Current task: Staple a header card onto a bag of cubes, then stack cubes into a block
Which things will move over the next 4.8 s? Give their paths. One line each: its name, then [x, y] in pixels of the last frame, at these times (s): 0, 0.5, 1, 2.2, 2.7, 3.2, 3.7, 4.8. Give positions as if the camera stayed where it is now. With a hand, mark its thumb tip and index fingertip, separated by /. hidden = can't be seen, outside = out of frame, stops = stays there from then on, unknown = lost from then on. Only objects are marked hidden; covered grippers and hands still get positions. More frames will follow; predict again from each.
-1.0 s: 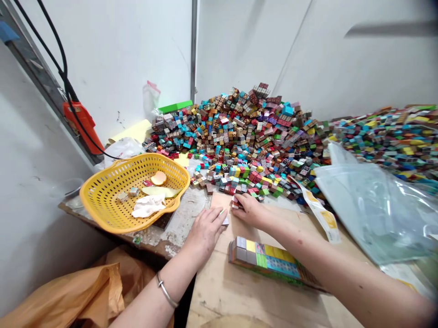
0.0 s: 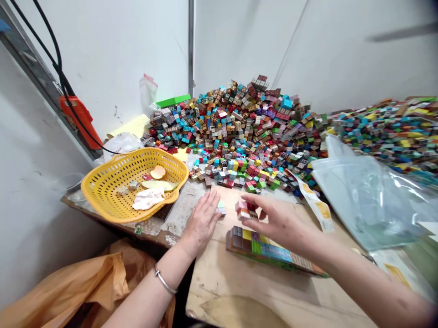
red and white cube cluster: [244, 210] [253, 236] [247, 238] [265, 244] hidden hidden hidden hidden
pink and white cube cluster: [221, 209] [221, 209] [221, 209] [249, 239] hidden hidden hidden hidden
left hand: [219, 215]/[222, 196] [244, 258]/[251, 233] [210, 255]/[211, 229] [251, 252]/[256, 228] [261, 260]/[268, 235] [264, 255]/[267, 233] stops
right hand: [244, 217]/[238, 206] [253, 245]/[247, 218] [230, 211]/[225, 199] [274, 253]/[264, 233] [271, 255]/[267, 222] [248, 191]/[259, 179] [258, 192]/[254, 180] [250, 186]/[255, 181]

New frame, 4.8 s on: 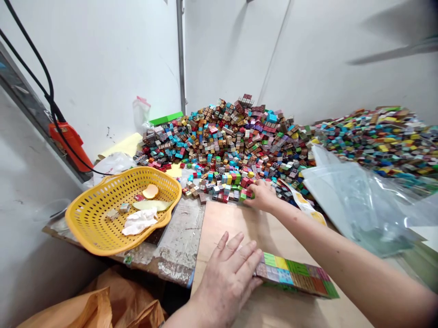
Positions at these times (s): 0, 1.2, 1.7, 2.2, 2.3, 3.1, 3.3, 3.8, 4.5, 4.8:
green, pink and grey cube cluster: [248, 190] [277, 265] [280, 267] [280, 267] [280, 267] [280, 267] [280, 267] [280, 267] hidden hidden
small green cube piece: hidden [261, 227] [280, 238] [303, 249] [311, 254] [317, 279] [314, 280] hidden hidden hidden
left hand: [261, 276]/[264, 253] [258, 277]/[266, 256] [259, 277]/[266, 255] [259, 277]/[266, 255] [258, 277]/[266, 255] [255, 275]/[266, 255] [255, 275]/[265, 254] [256, 276]/[266, 255] [306, 323]/[309, 274] [307, 320]/[309, 273]
right hand: [245, 200]/[249, 194] [287, 282]/[284, 258] unknown

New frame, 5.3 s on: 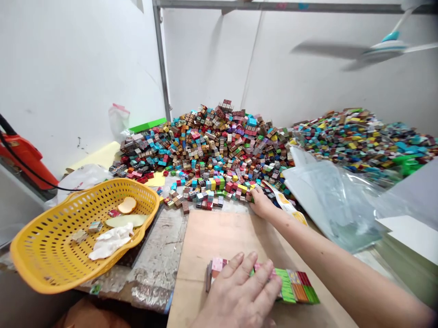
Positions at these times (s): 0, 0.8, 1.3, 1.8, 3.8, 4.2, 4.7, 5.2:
green and brown cube cluster: hidden [241, 195] [260, 204] [276, 234] hidden [283, 235] [297, 281] [281, 279]
left hand: [276, 317]/[279, 278] [272, 307]/[280, 277] [269, 304]/[281, 279] [266, 302]/[283, 279] [266, 302]/[284, 280] [265, 300]/[283, 281] [266, 303]/[282, 280] [269, 306]/[284, 283]

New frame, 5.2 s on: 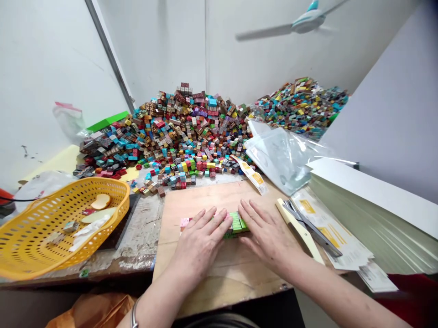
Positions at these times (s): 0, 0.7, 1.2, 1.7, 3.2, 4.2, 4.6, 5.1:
left hand: [223, 237]/[233, 219] [224, 234]/[236, 216] [242, 246]/[245, 217] [237, 241]/[240, 214] [233, 239]/[245, 217] [213, 232]/[209, 203] [149, 254]/[144, 237] [145, 243]/[147, 232]
right hand: [246, 231]/[237, 208] [252, 232]/[257, 204] [256, 202]/[253, 192] [208, 169]/[209, 167] [261, 213]/[251, 207] [257, 211]/[256, 195] [225, 183]/[226, 172] [167, 189]/[166, 175]

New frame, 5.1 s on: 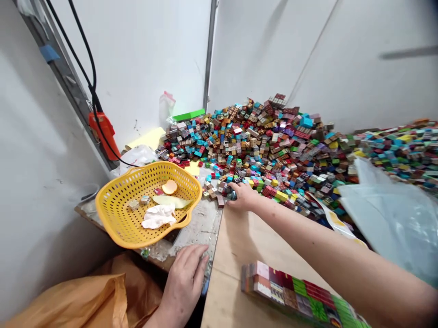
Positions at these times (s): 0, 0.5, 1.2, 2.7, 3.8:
turquoise, red and white cube cluster: hidden hidden [231, 190] [278, 280] [279, 280]
blue and grey cube cluster: [231, 193] [251, 197] [278, 235] stops
right hand: [228, 202]/[228, 185] [246, 202]/[245, 196] [225, 198]/[230, 189] [281, 304]/[271, 264] [251, 209]/[253, 204]

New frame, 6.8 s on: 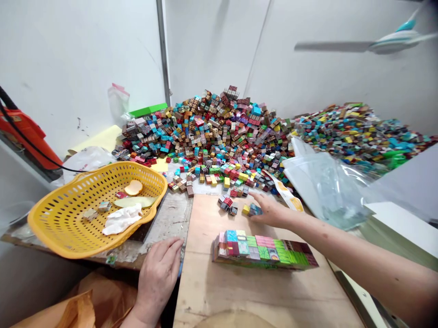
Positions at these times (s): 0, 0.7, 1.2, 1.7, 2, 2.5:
blue and grey cube cluster: [255, 210] [279, 228] [287, 253] [260, 249] stops
yellow cube: [246, 210] [262, 226] [266, 263] [236, 250] [238, 255] [225, 252]
left hand: [178, 251]/[184, 241] [193, 252]/[196, 236] [259, 269]/[262, 253] [231, 261]/[235, 243] [233, 265]/[238, 247] [218, 263]/[223, 244]
right hand: [252, 217]/[248, 196] [274, 237]/[267, 224] [284, 263]/[271, 243] [263, 261]/[249, 230] [265, 255]/[257, 240] [247, 216]/[246, 207]

